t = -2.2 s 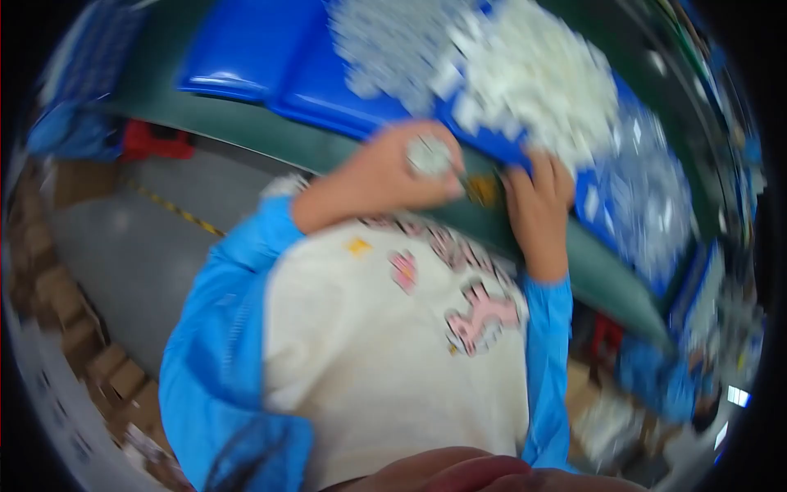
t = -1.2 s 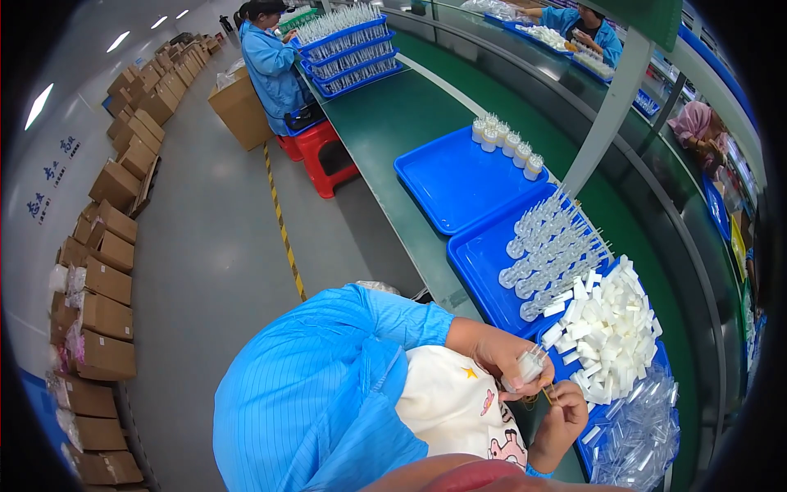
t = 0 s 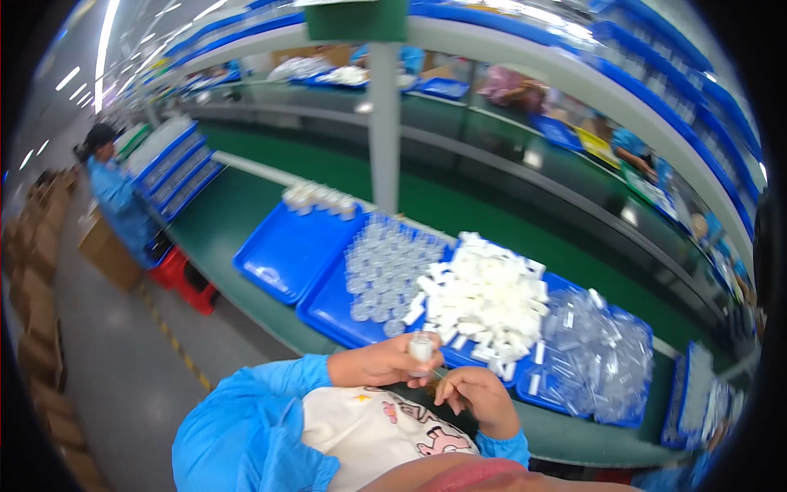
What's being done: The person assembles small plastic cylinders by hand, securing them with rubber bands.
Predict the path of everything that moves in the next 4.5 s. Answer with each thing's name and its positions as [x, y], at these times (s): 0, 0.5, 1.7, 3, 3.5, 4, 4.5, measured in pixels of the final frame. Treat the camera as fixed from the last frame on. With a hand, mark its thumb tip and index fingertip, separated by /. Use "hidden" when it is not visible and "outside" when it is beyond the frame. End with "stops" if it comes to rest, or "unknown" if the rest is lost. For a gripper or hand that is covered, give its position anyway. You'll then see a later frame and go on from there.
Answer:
white plastic cylinder with pins: [421, 353] [433, 349] [451, 379] [409, 355] [396, 333] stops
yellow rubber band: [439, 374] [449, 367] hidden [413, 354] [407, 332] [403, 337] [397, 330]
left hand: [428, 371]/[435, 351] [444, 373]/[449, 351] [439, 384]/[470, 360] [402, 375]/[418, 343] [375, 350]/[383, 322] [376, 356]/[380, 329] [372, 348]/[368, 328]
right hand: [458, 388]/[445, 397] [471, 383]/[477, 391] [435, 377]/[445, 364] [420, 362]/[422, 345] [408, 342]/[416, 314] [401, 348]/[408, 321] [404, 342]/[418, 320]

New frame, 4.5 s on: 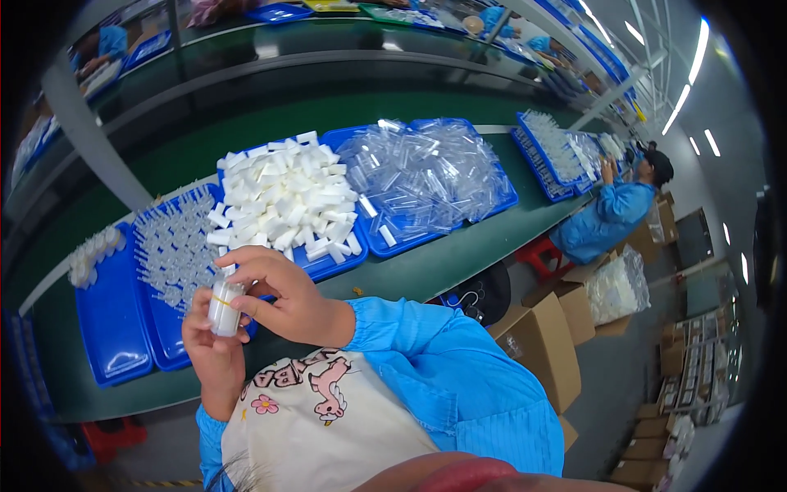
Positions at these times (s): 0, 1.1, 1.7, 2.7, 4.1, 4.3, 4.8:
left hand: [225, 336]/[208, 322] [245, 350]/[212, 320] [247, 350]/[220, 325] [251, 340]/[225, 313] [267, 345]/[217, 292] [255, 354]/[206, 286] [266, 342]/[227, 294]
right hand: [240, 306]/[230, 279] [229, 325]/[215, 281] [230, 320]/[223, 285] [233, 313]/[215, 279] [231, 313]/[214, 282] [235, 293]/[219, 262] [238, 301]/[220, 275]

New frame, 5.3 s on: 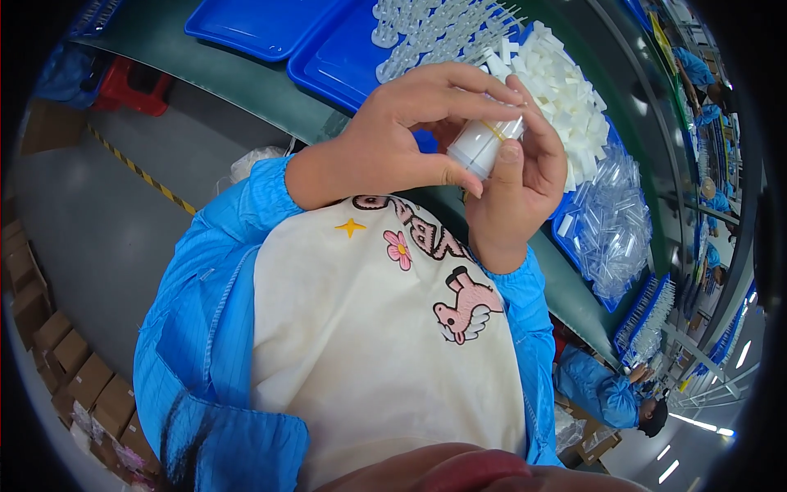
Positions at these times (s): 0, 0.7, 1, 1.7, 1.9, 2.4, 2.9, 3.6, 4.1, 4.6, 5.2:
white plastic cylinder with pins: [484, 140] [491, 128] [484, 137] [474, 145] [476, 146] [485, 144] [474, 157] [433, 112] outside outside [406, 63]
yellow rubber band: [496, 130] [509, 126] [503, 128] [487, 133] [491, 133] [495, 131] [469, 121] [434, 110] [402, 51] outside [412, 54]
left hand: [469, 201]/[508, 123] [474, 178]/[512, 116] [469, 189]/[509, 124] [467, 200]/[508, 123] [468, 198]/[510, 124] [477, 208]/[518, 113] [471, 193]/[519, 128] [422, 146]/[429, 44] outside outside [399, 52]/[431, 18]
right hand: [511, 143]/[521, 105] [533, 136]/[539, 103] [497, 134]/[524, 106] [491, 141]/[511, 110] [498, 141]/[514, 109] [511, 145]/[520, 112] [497, 131]/[505, 105] [495, 161]/[514, 98] [484, 188]/[481, 168] [474, 145]/[467, 124] [425, 101]/[439, 66]

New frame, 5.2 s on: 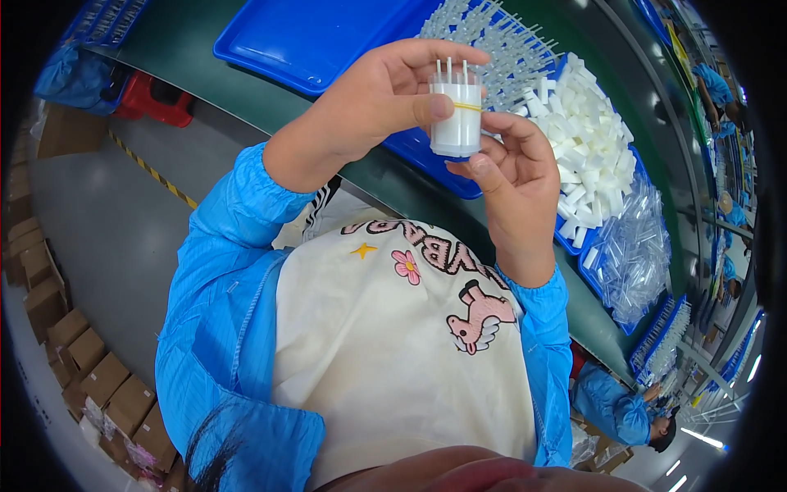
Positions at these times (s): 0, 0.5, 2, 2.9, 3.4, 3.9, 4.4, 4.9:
white plastic cylinder with pins: [455, 116] [465, 131] [508, 162] [508, 167] [509, 175] [507, 179] [503, 178] [502, 185]
yellow rubber band: [461, 107] [465, 142] [508, 161] [510, 165] [511, 172] [506, 176] [503, 178] [504, 185]
white plastic cylinder with pins: hidden hidden [319, 115] [305, 61] [359, 26] [309, 3] [303, 34] [306, 21]
white plastic cylinder with pins: hidden hidden [349, 107] [335, 51] [350, 0] [335, 10] [325, 17] [334, 3]
left hand: [456, 118]/[478, 64] [461, 148]/[490, 80] [237, 160]/outside [225, 68]/outside [381, 15]/outside [332, 9]/outside [309, 50]/outside [310, 4]/outside
right hand: [472, 155]/[485, 115] [473, 165]/[495, 116] [517, 179]/[521, 142] [521, 182]/[525, 145] [516, 190]/[522, 142] [513, 195]/[522, 147] [511, 193]/[521, 150] [507, 200]/[516, 158]

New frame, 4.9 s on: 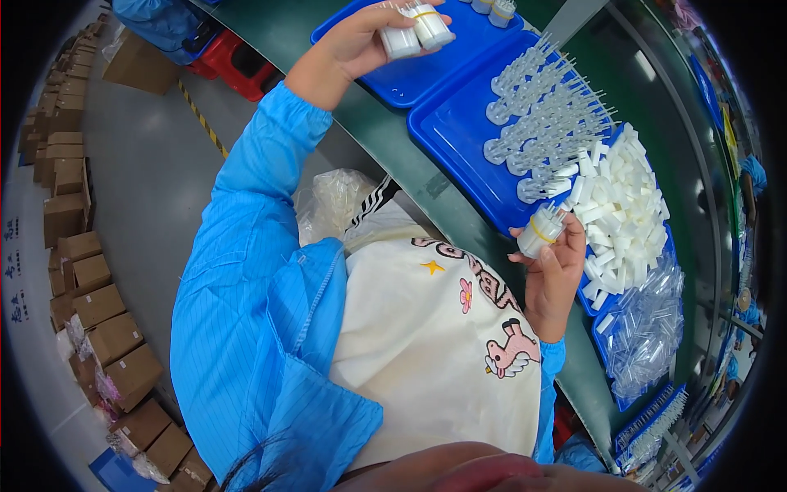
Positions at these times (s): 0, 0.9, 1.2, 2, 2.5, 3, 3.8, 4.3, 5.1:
white plastic cylinder with pins: [400, 37] [439, 104] [415, 41] [414, 13] stops
white plastic cylinder with pins: [430, 27] [487, 97] [441, 30] outside stops
white plastic cylinder with pins: hidden hidden hidden outside outside outside [508, 68] [507, 155] [474, 46]
white plastic cylinder with pins: hidden hidden hidden outside outside outside [486, 17] [494, 94] [442, 2]
left hand: [411, 23]/[446, 2] [467, 79]/[521, 53] [436, 33]/outside outside outside outside [466, 71]/[500, 80] [471, 116]/[500, 186] [422, 5]/[432, 2]
right hand: [542, 245]/[559, 209] [545, 242]/[557, 207] [540, 242]/[553, 207] [537, 254]/[554, 222] stops

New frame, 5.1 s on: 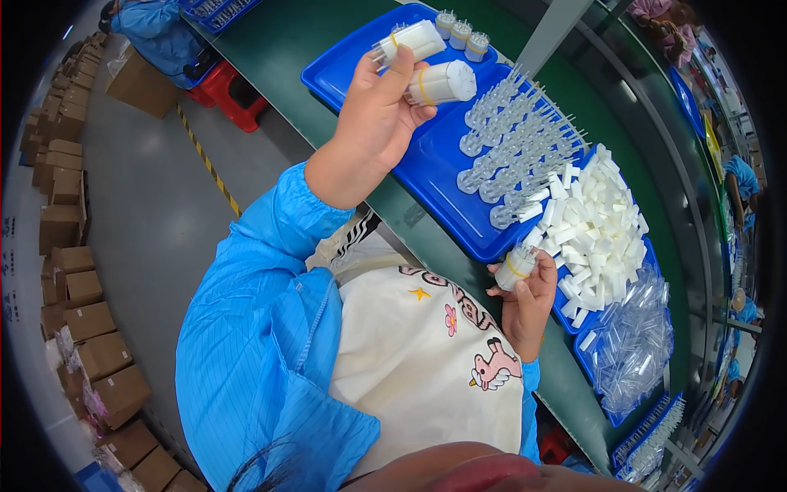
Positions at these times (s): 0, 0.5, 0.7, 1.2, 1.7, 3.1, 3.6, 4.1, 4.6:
white plastic cylinder with pins: [516, 267] [515, 267] [515, 267] [515, 267] [506, 273] [514, 270] [563, 235] stops
yellow rubber band: [516, 268] [515, 269] [515, 268] [515, 270] [505, 278] [513, 277] [573, 230] [563, 237] [566, 239]
white plastic cylinder with pins: [441, 84] [448, 111] [449, 109] [460, 134] [395, 4] [444, 20] hidden hidden hidden
white plastic cylinder with pins: [411, 44] [430, 71] [432, 72] [439, 101] hidden [443, 56] [528, 238] [534, 253] [532, 251]
left hand: [394, 48]/[405, 43] [434, 92]/[411, 52] [438, 102]/[416, 52] [439, 137]/[424, 75] outside [416, 48]/[421, 24] [503, 261]/[518, 213] [533, 232]/[527, 218] [544, 261]/[535, 234]
right hand: [518, 280]/[533, 249] [517, 280]/[532, 248] [517, 282]/[533, 249] [518, 281]/[533, 249] [509, 287]/[522, 252] [526, 281]/[532, 246] [550, 265]/[557, 229] [551, 274]/[546, 240] [557, 276]/[549, 242]

